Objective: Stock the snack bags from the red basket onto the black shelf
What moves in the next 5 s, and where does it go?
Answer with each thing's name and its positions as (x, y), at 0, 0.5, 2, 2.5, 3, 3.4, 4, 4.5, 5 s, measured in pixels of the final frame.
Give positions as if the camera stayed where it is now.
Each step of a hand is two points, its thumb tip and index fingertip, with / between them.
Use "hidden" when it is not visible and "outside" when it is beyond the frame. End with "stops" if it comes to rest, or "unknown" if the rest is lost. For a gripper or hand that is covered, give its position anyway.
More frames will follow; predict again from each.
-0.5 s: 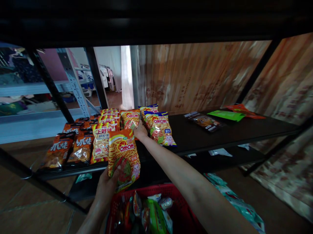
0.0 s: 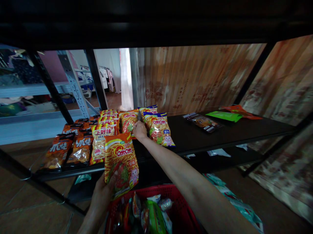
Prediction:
orange Mimi snack bag: (121, 163) (121, 161) hidden hidden (131, 123) (132, 124) stops
orange Mimi snack bag: (130, 122) (129, 120) (170, 102) (166, 105) (163, 105) (160, 106) (163, 106) (162, 107) (151, 120)
right hand: (135, 127)/(135, 125) (136, 124)/(134, 124) (183, 108)/(183, 110) (179, 111)/(180, 112) (176, 110)/(176, 112) (173, 111)/(174, 112) (175, 111)/(176, 112) (174, 112)/(175, 113) (163, 119)/(164, 121)

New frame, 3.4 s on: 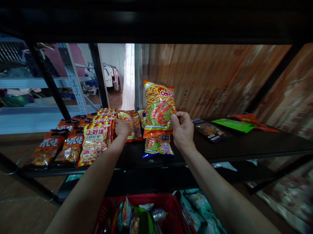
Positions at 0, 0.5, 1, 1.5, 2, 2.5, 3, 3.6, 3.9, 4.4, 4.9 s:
orange Mimi snack bag: (159, 109) (162, 109) (161, 109) (146, 122) (125, 133) (127, 131) (126, 131) (127, 131) (128, 133) stops
blue-edged Mimi snack bag: (157, 142) (157, 142) (157, 142) (157, 142) (157, 142) (157, 142) (157, 142) (157, 142) (152, 136) (156, 136) (156, 136)
left hand: (127, 124)/(118, 120) (134, 130)/(127, 126) (130, 131)/(121, 128) (117, 130)/(122, 129) (122, 148)/(120, 138) (123, 149)/(117, 139) (125, 147)/(118, 138) (123, 148)/(118, 137) (128, 148)/(119, 137) (137, 136)/(133, 125) (137, 135)/(132, 125)
right hand: (172, 115)/(174, 116) (175, 115)/(176, 117) (174, 116)/(176, 117) (160, 124)/(162, 125) (134, 138)/(134, 140) (135, 137)/(133, 138) (130, 145)/(133, 131) (133, 143)/(134, 130) (159, 136)/(167, 125) (165, 136)/(172, 128) (163, 134)/(166, 126)

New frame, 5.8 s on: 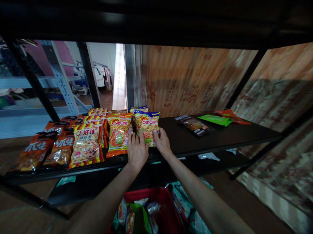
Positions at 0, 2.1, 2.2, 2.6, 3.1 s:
left hand: (146, 143)/(141, 131) (125, 152)/(124, 141) (125, 151)/(124, 141) (124, 150)/(121, 138) (124, 149)/(121, 137)

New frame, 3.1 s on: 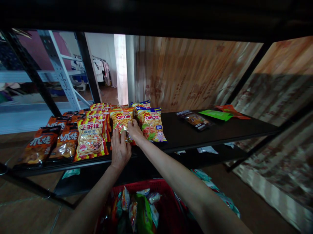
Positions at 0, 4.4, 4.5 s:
brown and orange snack bag: (39, 146) (33, 145) (34, 145)
left hand: (127, 142)/(124, 131) (31, 145)/(32, 143) (32, 146)/(31, 142)
right hand: (129, 121)/(132, 120) (32, 143)/(36, 142) (30, 144)/(33, 144)

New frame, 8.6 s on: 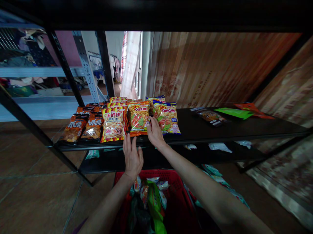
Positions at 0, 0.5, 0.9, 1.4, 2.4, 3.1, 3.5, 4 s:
left hand: (138, 148)/(135, 137) (122, 145)/(117, 135) (119, 142)/(115, 134) (116, 138)/(112, 129) (118, 138)/(113, 129) (138, 134)/(135, 125) stops
right hand: (148, 124)/(148, 116) (124, 128)/(123, 121) (121, 127)/(122, 119) (120, 125)/(122, 116) (120, 121)/(124, 113) (149, 121)/(150, 114) (148, 124)/(149, 118) (147, 126)/(148, 120)

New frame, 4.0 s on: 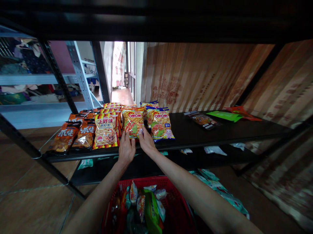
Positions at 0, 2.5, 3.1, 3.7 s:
left hand: (132, 139)/(129, 131) (143, 217)/(143, 213) (147, 203)/(149, 195) (160, 134)/(156, 125)
right hand: (141, 132)/(142, 126) (164, 208)/(159, 209) (163, 204)/(157, 202) (177, 126)/(177, 122)

